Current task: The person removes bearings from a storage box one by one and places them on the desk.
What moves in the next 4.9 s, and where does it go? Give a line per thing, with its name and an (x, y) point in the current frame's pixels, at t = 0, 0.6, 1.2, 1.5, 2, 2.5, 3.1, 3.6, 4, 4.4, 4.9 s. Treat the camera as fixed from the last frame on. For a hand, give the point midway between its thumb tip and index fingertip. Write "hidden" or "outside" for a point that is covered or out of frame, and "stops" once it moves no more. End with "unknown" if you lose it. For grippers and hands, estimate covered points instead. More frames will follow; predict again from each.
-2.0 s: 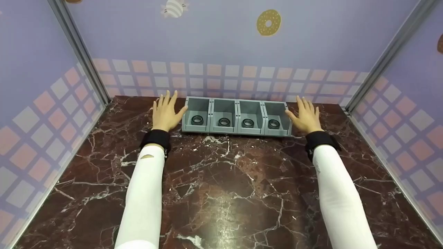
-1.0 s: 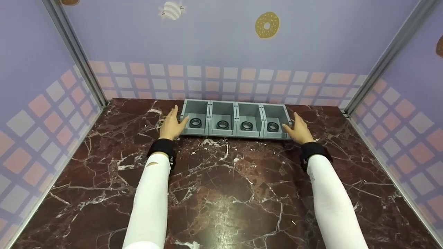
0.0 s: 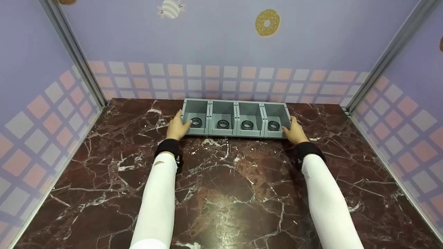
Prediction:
gray four-compartment storage box: (236, 119) (236, 119) (236, 119) (236, 119) (236, 120) (236, 122) (236, 126) (237, 130) (237, 133) (236, 137) (236, 142)
black and silver bearing: (273, 126) (273, 126) (273, 126) (273, 126) (273, 126) (274, 129) (275, 132) (276, 136) (277, 140) (278, 144) (278, 149)
black and silver bearing: (247, 125) (247, 125) (247, 125) (247, 125) (247, 125) (247, 129) (248, 132) (248, 136) (249, 140) (249, 144) (248, 149)
left hand: (183, 112) (183, 114) (182, 116) (182, 116) (181, 117) (181, 120) (181, 124) (180, 127) (178, 131) (177, 135) (176, 140)
right hand: (284, 119) (286, 120) (286, 120) (286, 120) (286, 121) (286, 122) (288, 126) (288, 130) (290, 135) (290, 138) (291, 144)

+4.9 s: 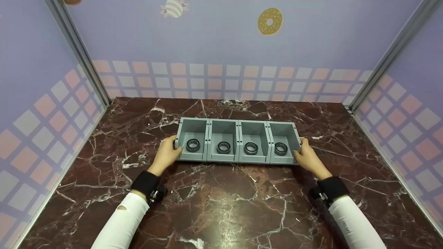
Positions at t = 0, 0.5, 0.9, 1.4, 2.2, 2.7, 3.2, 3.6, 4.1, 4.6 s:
left hand: (179, 139) (177, 143) (177, 146) stops
right hand: (293, 143) (295, 147) (295, 149) (296, 151) (295, 151) (299, 145) (297, 140) (290, 139) (282, 140) (276, 144)

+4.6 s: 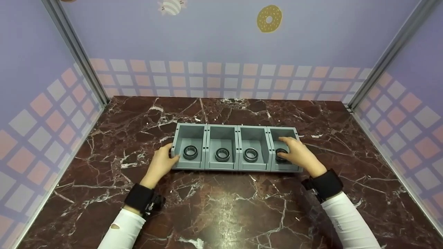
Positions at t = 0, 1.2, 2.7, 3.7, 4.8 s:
right hand: (276, 143) (274, 150) (275, 153) (274, 151) (278, 152)

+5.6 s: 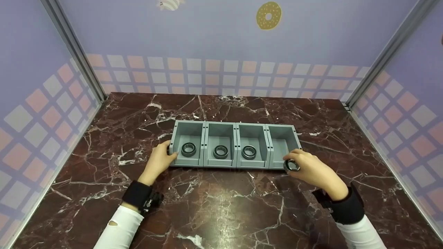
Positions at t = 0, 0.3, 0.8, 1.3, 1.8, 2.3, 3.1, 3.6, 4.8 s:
black and silver bearing: (292, 166) (293, 172) (293, 183) (291, 193) (291, 202) (290, 205) stops
right hand: (283, 163) (284, 170) (283, 182) (281, 192) (282, 201) (282, 205) (282, 206) (282, 206) (281, 194)

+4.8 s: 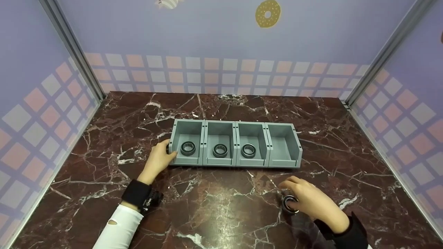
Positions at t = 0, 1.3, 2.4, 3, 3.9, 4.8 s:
right hand: (280, 192) (272, 164) (258, 144) (249, 139) (242, 140) (243, 146)

